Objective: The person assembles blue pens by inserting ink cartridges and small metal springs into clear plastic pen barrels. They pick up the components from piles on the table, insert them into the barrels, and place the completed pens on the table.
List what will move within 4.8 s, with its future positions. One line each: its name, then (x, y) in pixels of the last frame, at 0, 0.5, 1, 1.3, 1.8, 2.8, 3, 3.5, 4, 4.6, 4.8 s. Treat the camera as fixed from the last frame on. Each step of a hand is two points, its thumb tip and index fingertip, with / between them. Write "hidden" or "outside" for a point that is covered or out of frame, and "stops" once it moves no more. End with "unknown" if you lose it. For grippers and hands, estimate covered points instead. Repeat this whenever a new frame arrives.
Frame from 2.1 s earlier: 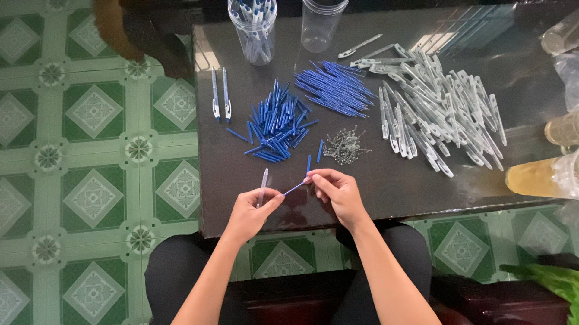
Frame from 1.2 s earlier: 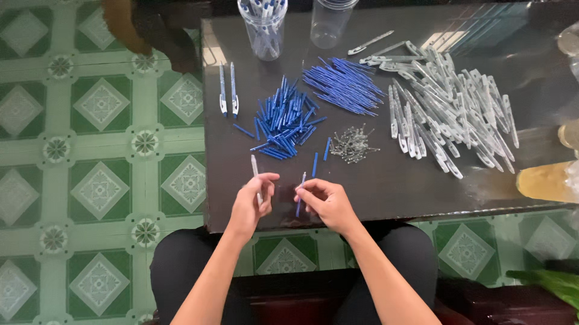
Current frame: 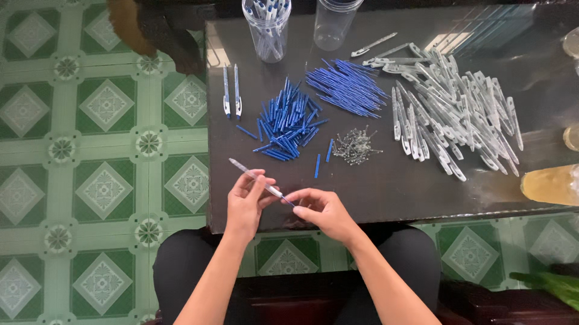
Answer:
clear pen barrel: (256, 178) (246, 178) (232, 174) stops
blue ink cartridge: (286, 201) (282, 191) (269, 183) stops
short blue pen plunger: (318, 166) (318, 166) (307, 178) (300, 187) (301, 188) (305, 181) (303, 181) (294, 187) (291, 187) stops
left hand: (262, 178)/(263, 172) (248, 174)/(251, 175) (232, 170)/(234, 172) (230, 168)/(232, 170) (231, 168)/(233, 170) (234, 169)/(236, 172) stops
right hand: (291, 209)/(287, 198) (313, 183)/(299, 180) (312, 189)/(316, 190) (308, 195)/(304, 187) (310, 194)/(306, 187) (316, 183)/(314, 176) (315, 183)/(313, 177) (302, 194)/(299, 185) (304, 192)/(301, 186) (301, 195)/(301, 188) (301, 197)/(301, 191)

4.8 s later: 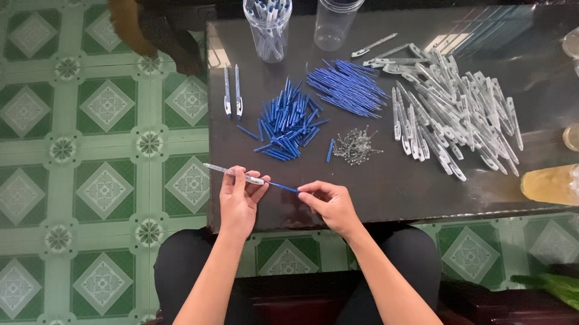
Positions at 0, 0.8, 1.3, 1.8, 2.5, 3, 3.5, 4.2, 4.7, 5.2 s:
clear pen barrel: (233, 173) (237, 173) (257, 179) (266, 181) (268, 181) (272, 176) (233, 132) (206, 112) (220, 89) (238, 87)
short blue pen plunger: (288, 188) (287, 189) (288, 197) (295, 198) hidden hidden hidden hidden hidden hidden
assembled blue pen: (226, 91) (226, 91) (226, 91) (226, 91) (226, 91) (226, 91) (226, 91) (226, 91) (226, 91) (242, 87)
left hand: (236, 171)/(241, 171) (240, 171)/(246, 171) (263, 176)/(266, 178) (274, 180)/(277, 182) (275, 180)/(282, 179) (282, 186)/(285, 175) (238, 144)/(240, 134) (213, 121)/(212, 116) (222, 93)/(218, 95) (238, 100)/(237, 93)

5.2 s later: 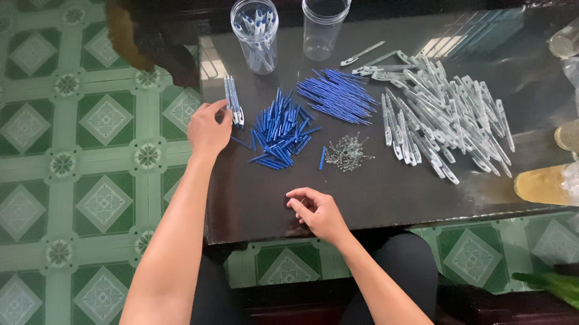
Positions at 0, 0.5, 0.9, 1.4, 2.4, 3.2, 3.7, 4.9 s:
clear pen barrel: (229, 99) (243, 93) stops
clear pen barrel: hidden (403, 138) (403, 138) (405, 140) (269, 183) (266, 181) (264, 181) (256, 183)
assembled blue pen: (233, 99) (250, 94) stops
assembled blue pen: (237, 100) (254, 96) stops
left hand: (229, 112)/(228, 105) (242, 109)/(236, 99) (244, 181)/(245, 181) (263, 192)/(265, 195) (274, 191)/(279, 193) (270, 190)/(276, 194) (268, 190)/(276, 194) (280, 196)/(263, 203)
right hand: (293, 203)/(289, 198) (293, 202)/(289, 197) (378, 153)/(373, 154) (406, 160)/(409, 160) (350, 126)/(350, 124) (349, 129)/(352, 129) (349, 124)/(351, 124) (354, 160)/(357, 150)

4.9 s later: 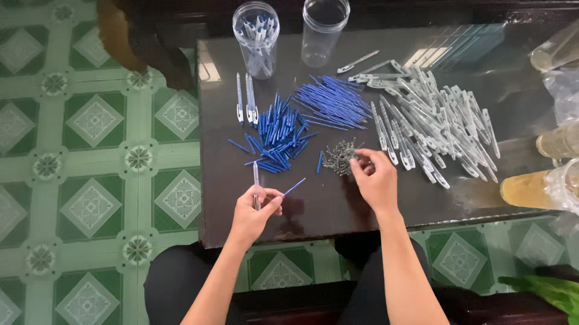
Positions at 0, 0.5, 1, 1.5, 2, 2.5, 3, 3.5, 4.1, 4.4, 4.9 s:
clear pen barrel: (256, 185) (254, 185) (252, 184) (253, 184) (254, 185) (253, 185) (256, 186) (260, 187) (256, 188) (245, 174) (258, 169)
blue ink cartridge: (291, 189) (288, 186) (286, 184) (287, 185) (285, 184) (287, 186) (292, 191) (289, 194) (290, 198) (282, 217) (285, 214)
small metal spring: hidden hidden (355, 155) (353, 155) (349, 157) (321, 176) (305, 182) (297, 189) (295, 183) (274, 202) hidden
left hand: (279, 198)/(262, 204) (276, 196)/(260, 204) (276, 194)/(261, 204) (275, 195)/(260, 204) (273, 194)/(261, 203) (275, 196)/(261, 203) (278, 197)/(263, 205) (280, 199)/(266, 205) (279, 193)/(279, 197) (248, 178)/(261, 181) (260, 175)/(271, 169)
right hand: (352, 163)/(355, 154) (354, 157)/(356, 155) (360, 157)/(359, 153) (356, 159)/(355, 151) (355, 153)/(350, 152) (326, 177)/(328, 173) (315, 179)/(314, 176) (300, 189)/(299, 187) (291, 197)/(290, 197) (283, 217)/(277, 215) (285, 213)/(281, 211)

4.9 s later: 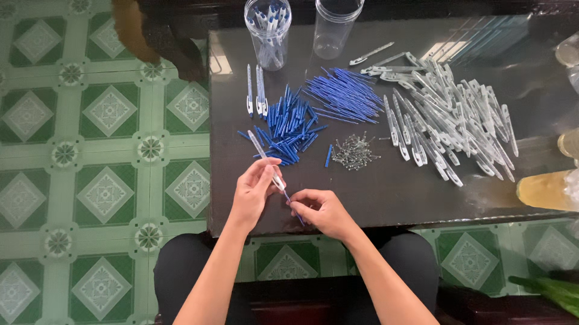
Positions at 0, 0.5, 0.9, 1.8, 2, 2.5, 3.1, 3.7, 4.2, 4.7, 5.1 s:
clear pen barrel: (267, 161) (261, 174) (261, 175) (240, 172) (241, 171) (248, 168) (253, 163) (284, 172) (286, 170) (279, 163) (223, 93)
blue ink cartridge: (293, 207) (301, 185) (293, 185) (275, 175) (279, 176) (286, 177) hidden hidden hidden hidden hidden
short blue pen plunger: (328, 155) (328, 155) (328, 155) (319, 174) (317, 177) (305, 180) (299, 182) (312, 194) (308, 193) (308, 186) hidden
left hand: (269, 167)/(280, 161) (272, 175)/(277, 173) (269, 176)/(273, 174) (247, 171)/(253, 171) (250, 171)/(254, 170) (260, 169)/(263, 168) (266, 167)/(269, 164) (298, 177)/(304, 177) (291, 170)/(298, 174) (290, 167)/(294, 166) (232, 97)/(225, 98)
right hand: (293, 206)/(289, 204) (311, 188)/(298, 180) (303, 186)/(304, 174) (320, 183)/(319, 174) (319, 182)/(318, 177) (314, 185)/(311, 179) (310, 191)/(304, 186) (310, 188)/(314, 188) (319, 186)/(305, 178) (320, 181)/(306, 179) (309, 183)/(303, 183)

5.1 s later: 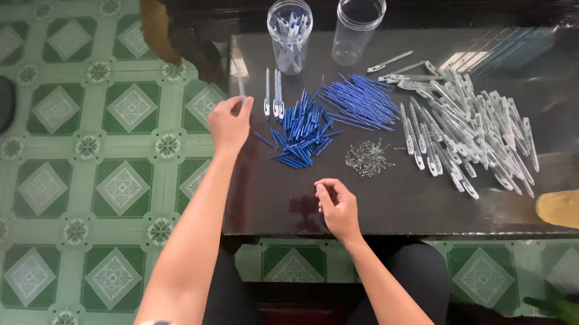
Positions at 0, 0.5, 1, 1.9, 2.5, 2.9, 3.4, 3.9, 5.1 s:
clear pen barrel: (242, 95) (262, 96) stops
clear pen barrel: (414, 145) (414, 145) (414, 145) (416, 139) (338, 156) (278, 177) stops
left hand: (251, 99)/(244, 100) (250, 104)/(247, 103) (254, 168)/(254, 179) (254, 167)/(256, 178) (286, 183)/(286, 186) (282, 176)/(289, 178) stops
right hand: (321, 186)/(316, 186) (322, 185)/(316, 185) (452, 133)/(446, 136) (412, 153)/(421, 156) (345, 183)/(344, 181) (354, 169)/(352, 170) (359, 130)/(360, 133) (361, 125)/(362, 130) (360, 133)/(365, 132)

